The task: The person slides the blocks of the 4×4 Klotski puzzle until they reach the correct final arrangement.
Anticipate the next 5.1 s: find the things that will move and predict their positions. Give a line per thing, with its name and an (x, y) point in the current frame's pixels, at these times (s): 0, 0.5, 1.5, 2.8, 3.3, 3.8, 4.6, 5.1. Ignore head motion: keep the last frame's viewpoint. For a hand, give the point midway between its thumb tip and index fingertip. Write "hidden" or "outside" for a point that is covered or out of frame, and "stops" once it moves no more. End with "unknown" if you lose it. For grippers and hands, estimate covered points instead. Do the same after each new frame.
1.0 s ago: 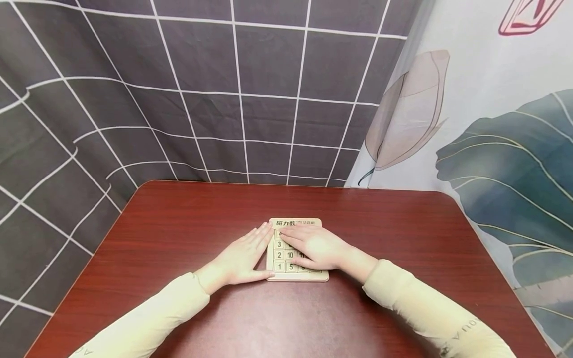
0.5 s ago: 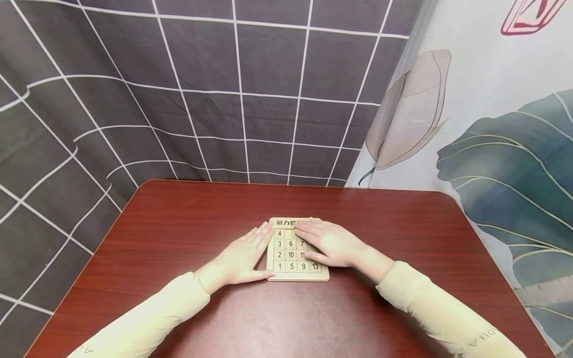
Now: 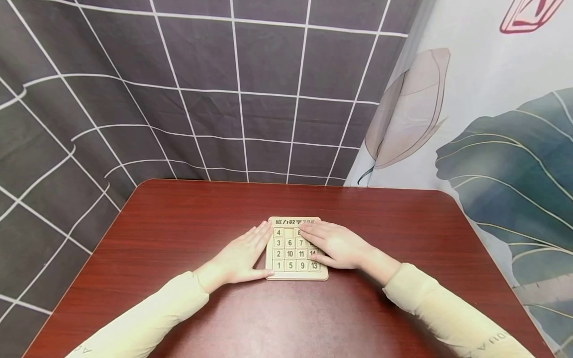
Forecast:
right hand: (308, 246) (297, 246) (314, 247) (318, 245) (320, 260) (321, 264) (321, 273) (320, 277)

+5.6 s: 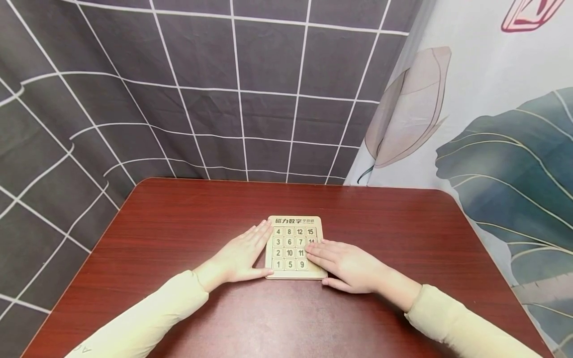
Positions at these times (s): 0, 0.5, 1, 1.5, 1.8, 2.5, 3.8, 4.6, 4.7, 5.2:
wooden tile number 9: (302, 265) (305, 264) (313, 264) hidden hidden hidden hidden hidden hidden hidden
wooden tile number 5: (290, 265) (290, 265) (290, 265) (290, 265) (292, 265) (302, 264) hidden hidden hidden (303, 265)
wooden tile number 1: (278, 265) (278, 265) (278, 265) (278, 265) (278, 265) (278, 265) (290, 265) stops
wooden tile number 2: (278, 253) (278, 253) (278, 253) (278, 253) (278, 253) (278, 253) (278, 253) (278, 257) (278, 261) (279, 265)
right hand: (316, 270) (316, 281) (325, 281) (307, 282) (306, 282) (311, 281) (304, 280) (290, 278) (290, 281) (290, 259)

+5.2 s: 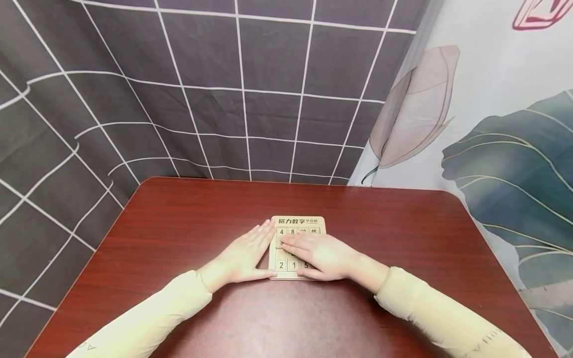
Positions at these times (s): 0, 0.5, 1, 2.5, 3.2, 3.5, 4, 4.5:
right hand: (293, 260) (292, 266) (291, 250) (290, 246) (309, 246) (300, 246) (315, 246) (318, 248)

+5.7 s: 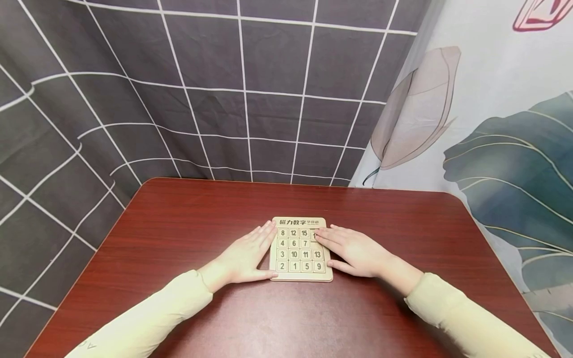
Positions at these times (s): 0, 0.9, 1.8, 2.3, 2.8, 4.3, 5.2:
wooden tile number 9: (319, 266) (319, 266) (319, 263) (318, 254) stops
wooden tile number 1: (295, 266) (295, 266) (295, 266) (295, 266) (295, 266) (295, 267) (306, 267)
right hand: (325, 252) (327, 269) (330, 280) (329, 272) (324, 278) (309, 285) (318, 285)

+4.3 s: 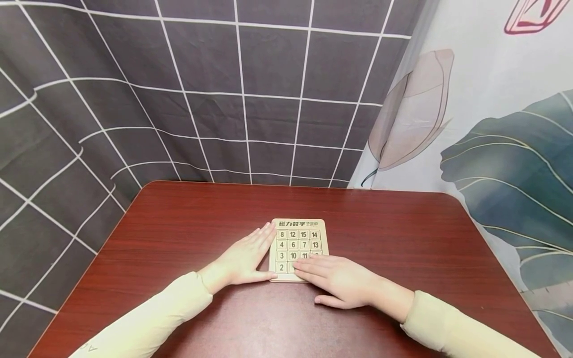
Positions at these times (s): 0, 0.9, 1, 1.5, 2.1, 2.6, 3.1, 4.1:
wooden tile number 2: (282, 267) (282, 267) (282, 267) (282, 267) (294, 267) stops
wooden tile number 3: (282, 256) (282, 256) (282, 256) (282, 256) (282, 256) (282, 256) (282, 260) (282, 267)
right hand: (308, 286) (317, 286) (315, 286) (293, 284) (306, 283) (298, 274) (293, 277) (291, 260)

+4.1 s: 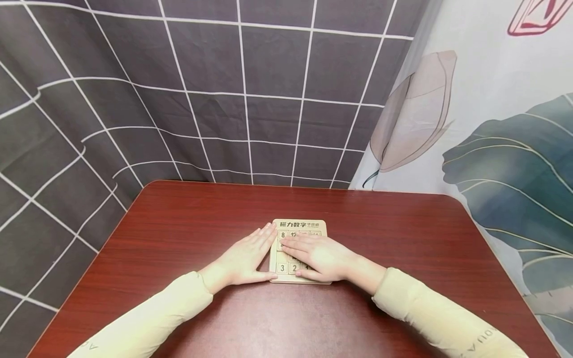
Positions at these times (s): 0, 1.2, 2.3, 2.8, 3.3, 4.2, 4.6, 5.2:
wooden tile number 15: (304, 234) hidden hidden hidden hidden (302, 236) (298, 236) (293, 235)
right hand: (291, 261) (292, 249) (298, 253) (299, 250) (291, 250) (310, 249) unknown

